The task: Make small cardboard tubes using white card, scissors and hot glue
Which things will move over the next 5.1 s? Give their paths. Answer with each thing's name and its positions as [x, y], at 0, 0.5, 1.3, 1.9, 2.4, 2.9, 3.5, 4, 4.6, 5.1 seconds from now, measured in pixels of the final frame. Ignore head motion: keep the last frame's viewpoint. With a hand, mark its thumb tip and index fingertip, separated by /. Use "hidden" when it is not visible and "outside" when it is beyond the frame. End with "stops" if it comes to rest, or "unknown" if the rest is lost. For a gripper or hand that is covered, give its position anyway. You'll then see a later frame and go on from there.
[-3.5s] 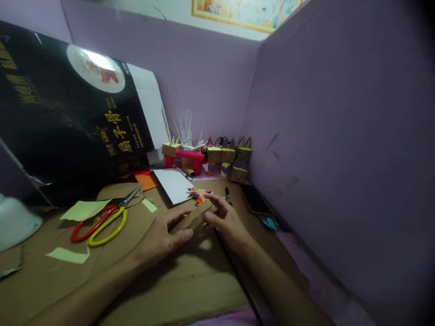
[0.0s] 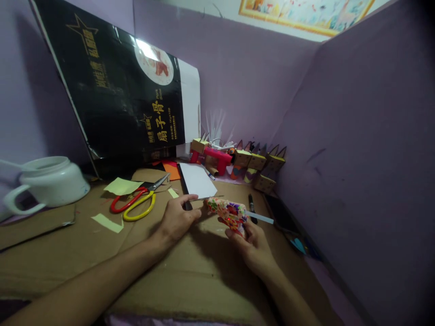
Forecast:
brown cardboard tube: [200, 206] [200, 205] [202, 205] [208, 209] [214, 217] [216, 220] [212, 231] [213, 231] [214, 234] [216, 220]
colorful patterned hot glue gun: [230, 214] [231, 215] [235, 212] [245, 195] [235, 202] stops
left hand: [201, 211]/[199, 197] [201, 212]/[198, 198] [202, 213]/[199, 199] [199, 212]/[199, 201] [200, 220]/[202, 205] [204, 224]/[212, 211] [205, 232]/[211, 228] [204, 233]/[209, 234] [204, 235]/[208, 235] [209, 221]/[212, 223]
right hand: [226, 229]/[222, 219] [227, 229]/[225, 224] [231, 225]/[228, 221] [239, 200]/[237, 204] [237, 197]/[237, 209] [226, 224]/[224, 214] [224, 239]/[217, 229] [225, 240]/[217, 229] [226, 240]/[218, 229] [257, 221]/[251, 198]

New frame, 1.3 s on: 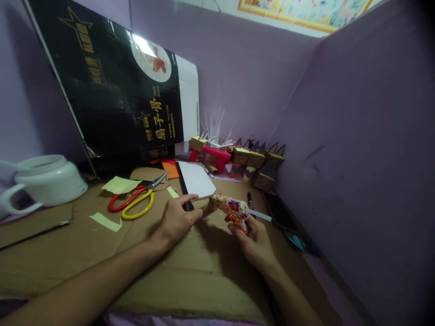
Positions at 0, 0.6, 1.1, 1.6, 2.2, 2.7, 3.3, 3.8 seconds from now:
brown cardboard tube: [201, 203] [207, 207] [212, 215] [214, 218] [211, 229] [212, 229] [212, 231] [215, 218]
colorful patterned hot glue gun: [234, 209] [243, 192] [234, 199] stops
left hand: [201, 211]/[197, 197] [198, 210]/[198, 200] [198, 218]/[201, 203] [202, 222]/[210, 209] [204, 230]/[210, 226] [203, 231]/[208, 231] [203, 233]/[207, 233] [208, 219]/[211, 220]
right hand: [230, 223]/[227, 219] [237, 198]/[236, 202] [236, 195]/[236, 207] [225, 222]/[223, 212] [223, 237]/[216, 227] [224, 237]/[216, 227] [225, 238]/[217, 227] [255, 219]/[250, 195]

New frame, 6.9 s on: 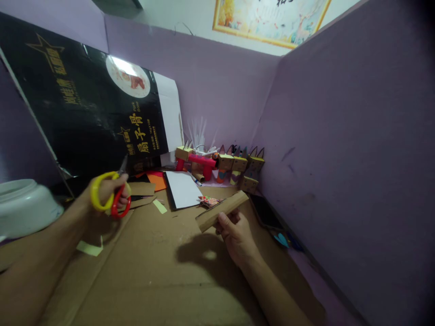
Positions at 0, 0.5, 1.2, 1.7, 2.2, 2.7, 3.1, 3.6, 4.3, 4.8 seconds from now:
brown cardboard tube: [222, 211] [222, 211] [222, 217] [224, 214] [223, 216] [224, 217] [219, 223] [218, 220] stops
red and yellow handled scissors: hidden [122, 180] [172, 223] [174, 228] [173, 232] [174, 234] [176, 231] [179, 234] [156, 221] [142, 213]
right hand: [219, 213]/[222, 204] [218, 213]/[220, 205] [219, 219]/[222, 205] [218, 219]/[223, 205] [215, 222]/[222, 211] [216, 221]/[222, 213] [210, 227]/[215, 213] [210, 226]/[216, 213] [217, 220]/[221, 207] [217, 225]/[219, 209]

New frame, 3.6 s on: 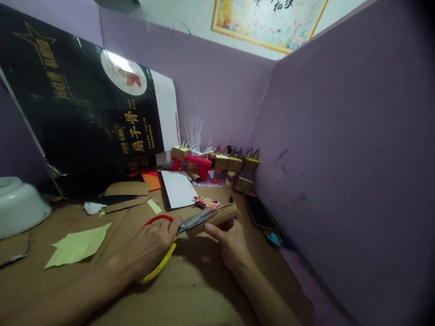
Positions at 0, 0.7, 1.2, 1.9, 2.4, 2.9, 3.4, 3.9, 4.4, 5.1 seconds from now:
brown cardboard tube: [213, 220] [216, 216] [214, 217] [198, 224] [198, 223] [193, 220] [189, 218] [194, 226] [194, 223] [189, 221]
red and yellow handled scissors: [173, 235] [150, 221] [136, 213] stops
right hand: [205, 226]/[211, 213] [212, 220]/[216, 207] [212, 225]/[214, 209] [207, 227]/[210, 213] [206, 225]/[208, 211] [212, 218]/[214, 208] [212, 223]/[214, 215] [206, 228]/[205, 233] [207, 226]/[214, 237] [207, 225]/[203, 222]

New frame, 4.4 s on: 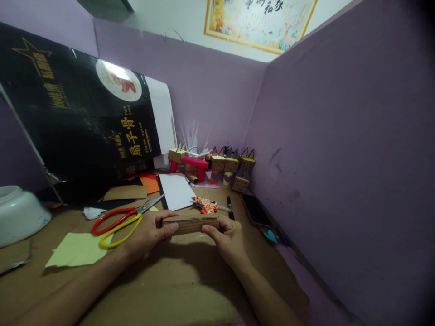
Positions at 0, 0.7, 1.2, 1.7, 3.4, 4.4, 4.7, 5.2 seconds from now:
brown cardboard tube: [191, 224] [187, 222] [193, 218] [189, 220] [184, 228] [187, 222] [187, 219] [180, 216]
left hand: [181, 224]/[180, 219] [177, 224]/[177, 217] [182, 225]/[178, 225] [180, 224]/[175, 234] [176, 222]/[173, 222] [181, 223]/[178, 226] [178, 217]/[178, 221] [166, 209]/[168, 213]
right hand: [204, 226]/[210, 236] [204, 224]/[200, 222] [210, 214]/[204, 222] [205, 217]/[204, 227] [226, 211]/[228, 229] [201, 228]/[200, 225] [212, 221]/[208, 219] [216, 214]/[210, 211]

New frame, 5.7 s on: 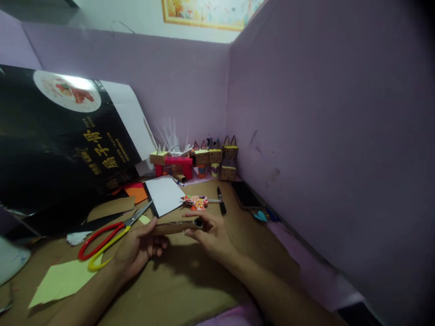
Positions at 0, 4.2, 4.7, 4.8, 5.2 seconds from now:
brown cardboard tube: [175, 226] [172, 230] [161, 223] [161, 221] [157, 223]
left hand: [161, 222]/[168, 227] [159, 221]/[156, 238] [143, 222]/[141, 211] [142, 221]/[142, 213] [136, 218]/[140, 218]

